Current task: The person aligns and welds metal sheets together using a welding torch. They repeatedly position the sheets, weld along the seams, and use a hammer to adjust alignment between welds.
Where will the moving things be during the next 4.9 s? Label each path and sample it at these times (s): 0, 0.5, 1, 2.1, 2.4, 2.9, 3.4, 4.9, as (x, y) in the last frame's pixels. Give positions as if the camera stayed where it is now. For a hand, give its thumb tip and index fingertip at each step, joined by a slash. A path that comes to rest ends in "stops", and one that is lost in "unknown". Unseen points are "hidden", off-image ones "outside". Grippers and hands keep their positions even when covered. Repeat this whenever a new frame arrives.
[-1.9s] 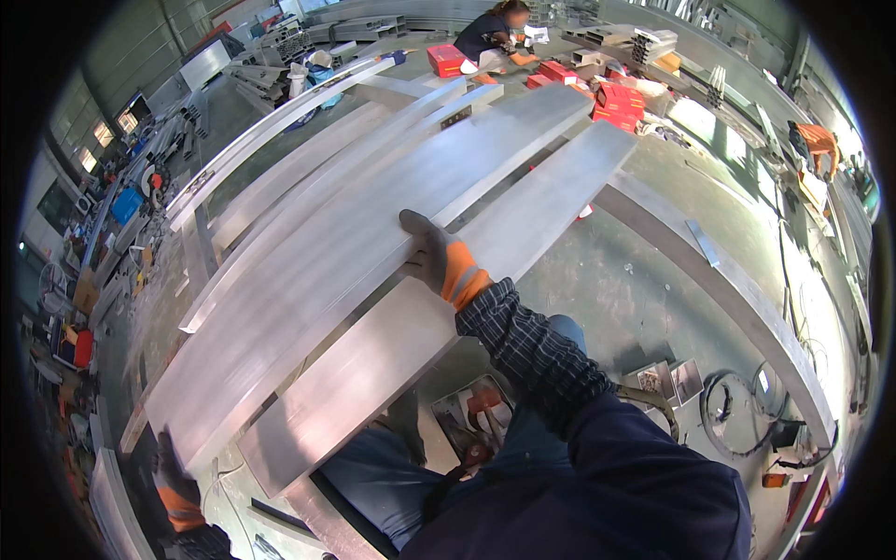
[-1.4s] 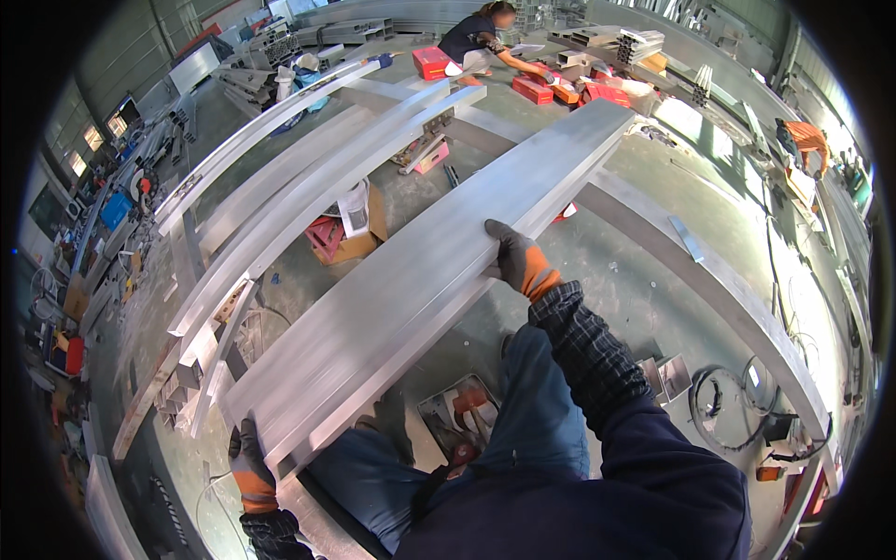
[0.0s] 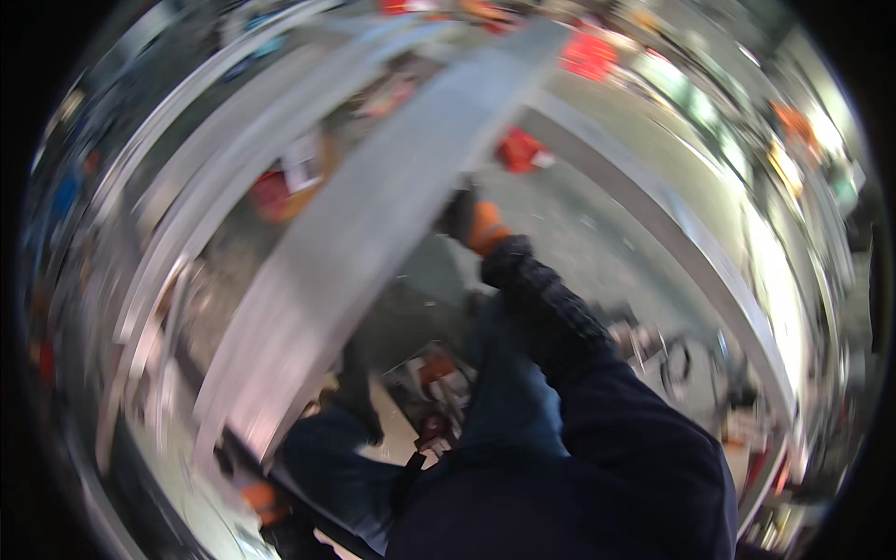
long rectangular aluminium tube: (367, 213) (405, 175) (393, 171) (384, 196) stops
small rectangular metal end plate: hidden (687, 225) (678, 222) (527, 339) (410, 369) (216, 441) (233, 465) (196, 496)
black welding gun with hose: hidden (571, 347) (571, 347) (571, 347) (571, 347) (579, 343) (586, 340) (238, 418)
left hand: (229, 429)/(216, 423) (257, 432)/(231, 412) (238, 431)/(217, 409) (449, 361)/(438, 337) (399, 407)/(402, 392) (220, 463)/(212, 446) (216, 412)/(220, 398) (286, 439)/(221, 394)
right hand: (469, 175)/(452, 182) (689, 243)/(703, 238) (682, 244)/(686, 245) (492, 403)/(487, 373) (563, 333)/(568, 324) (563, 363)/(568, 353) (606, 343)/(612, 334) (398, 380)/(345, 357)

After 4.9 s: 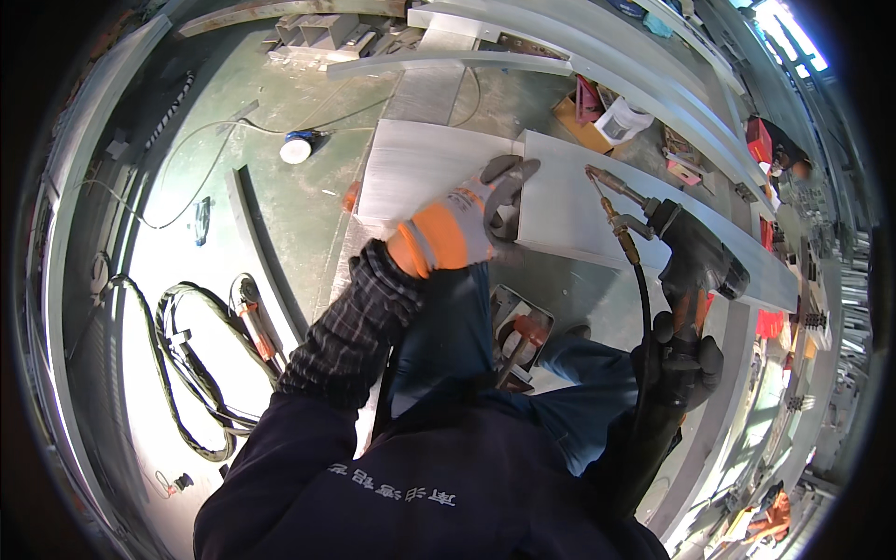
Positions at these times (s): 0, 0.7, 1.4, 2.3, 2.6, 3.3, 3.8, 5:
black welding gun with hose: (694, 255) (690, 241) (686, 222) (669, 197) (666, 189) (653, 186) (647, 181) (639, 183)
left hand: (519, 253)/(532, 160) (510, 249)/(522, 164) (521, 255)/(528, 162) (521, 251)/(533, 176) (523, 253)/(534, 176) (524, 257)/(528, 171) (526, 255)/(527, 181) (527, 252)/(525, 185)
right hand: (710, 347)/(676, 294) (719, 316)/(674, 269) (712, 305)/(668, 289) (694, 273)/(645, 278) (681, 274)/(643, 277) (680, 260)/(629, 262) (677, 255)/(622, 273) (667, 261)/(613, 275)

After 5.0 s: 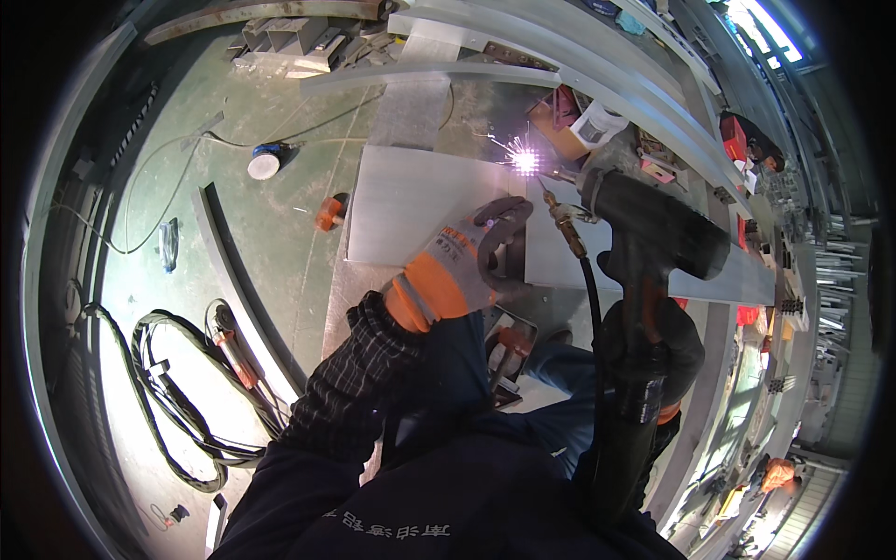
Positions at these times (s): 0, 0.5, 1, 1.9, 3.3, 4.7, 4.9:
black welding gun with hose: (651, 231) (704, 246) (703, 281) (655, 362) (640, 347) (633, 344) (632, 340)
left hand: (524, 287)/(521, 218) (527, 285)/(527, 210) (517, 286)/(497, 234) (517, 274)/(518, 261) (513, 259)/(514, 281) (503, 266)/(521, 284) (507, 266)/(516, 288)
right hand: (672, 304)/(618, 317) (729, 331)/(666, 344) (720, 363)/(665, 358) (663, 432)/(630, 414) (645, 435)/(616, 383) (627, 428)/(609, 389) (606, 432)/(604, 394)

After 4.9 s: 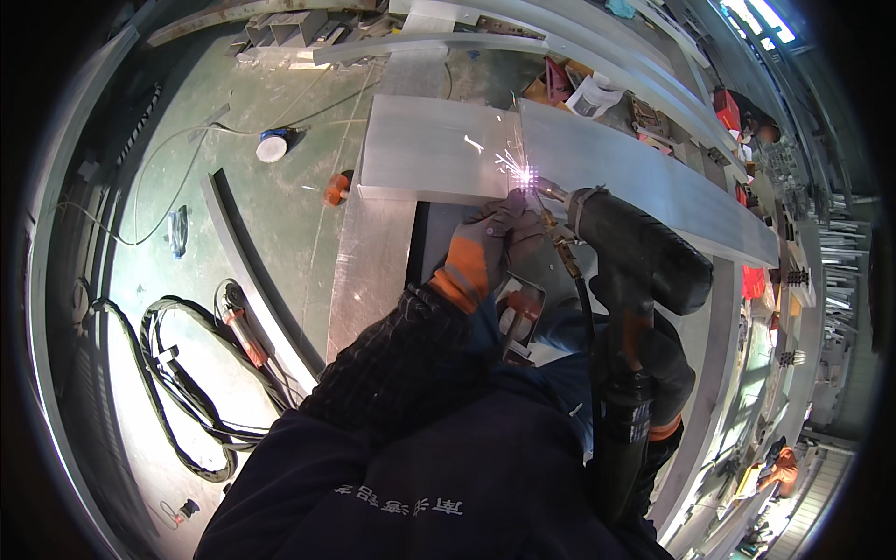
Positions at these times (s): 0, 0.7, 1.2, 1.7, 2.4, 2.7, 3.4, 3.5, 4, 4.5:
small rectangular metal end plate: (515, 154) (535, 168) stops
black welding gun with hose: (637, 252) (698, 234) (649, 158) (651, 153) (735, 246) (730, 270) (700, 291) (695, 290) (668, 289) (650, 332)
left hand: (510, 193)/(521, 214) (520, 217)/(530, 217) (544, 223)/(551, 230) (569, 221)/(552, 179) (523, 241)/(511, 205) (508, 278)/(489, 233) (526, 234)/(519, 209) (537, 157)/(510, 158) (545, 140)/(511, 157) (476, 199)/(475, 197)
right hand: (624, 346)/(617, 315) (705, 327)/(672, 303) (703, 270)/(663, 271) (720, 259)/(675, 268) (738, 325)/(695, 319) (726, 333)/(691, 317) (691, 351)/(673, 334) (682, 349)/(664, 332) (653, 346)/(635, 327) (654, 367)/(633, 326)

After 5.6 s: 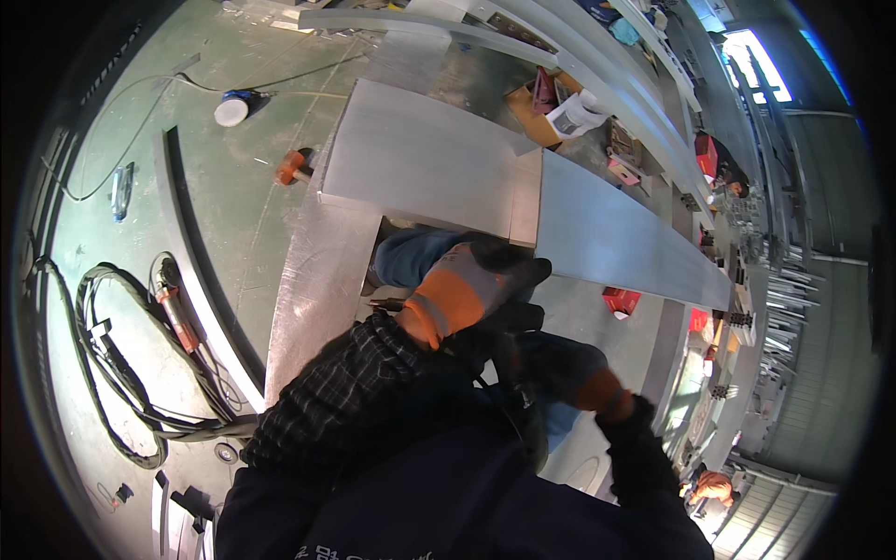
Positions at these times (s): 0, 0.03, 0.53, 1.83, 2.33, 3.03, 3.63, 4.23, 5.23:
long rectangular aluminium tube: (651, 245) (651, 245) (679, 251) (732, 229) (706, 232) (733, 264) (717, 245) (718, 271) (664, 251)
small rectangular metal end plate: (525, 204) (525, 204) (579, 208) (689, 223) (667, 222) (650, 179) (663, 124) (599, 168) (524, 184)
left hand: (525, 298)/(538, 264) (525, 299)/(540, 265) (565, 316)/(572, 289) (626, 304)/(617, 204) (643, 317)/(634, 219) (639, 237)/(661, 177) (644, 205)/(670, 131) (558, 187)/(598, 135) (527, 259)/(558, 214)
right hand: (538, 376)/(531, 349) (550, 362)/(544, 342) (581, 281)/(623, 205) (690, 289)/(725, 232) (692, 274)/(723, 216) (685, 262)/(735, 208) (721, 183)/(745, 145) (643, 240)/(708, 199) (580, 307)/(581, 302)

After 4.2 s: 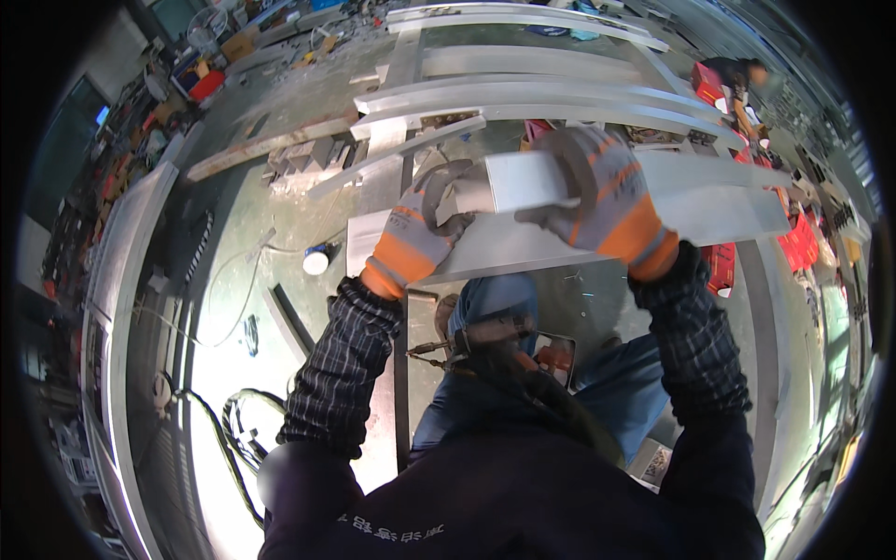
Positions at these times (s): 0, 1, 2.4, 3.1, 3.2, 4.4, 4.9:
long rectangular aluminium tube: (672, 179) (624, 202) stops
small rectangular metal end plate: (473, 189) (457, 229) stops
orange mallet: (554, 356) (554, 356) (512, 205) (449, 173) (450, 153) (452, 179) (449, 189)
left hand: (462, 219)/(457, 171) (497, 278)/(491, 234) (496, 291)/(497, 266) (491, 298)/(497, 276) (494, 296)/(498, 276) (509, 321)/(498, 276) (517, 322)/(503, 260)
right hand: (526, 211)/(544, 140) (609, 299)/(613, 295) (569, 270)/(556, 220) (506, 215)/(491, 176) (498, 220)/(481, 183) (514, 232)/(497, 191) (504, 217)/(494, 176)

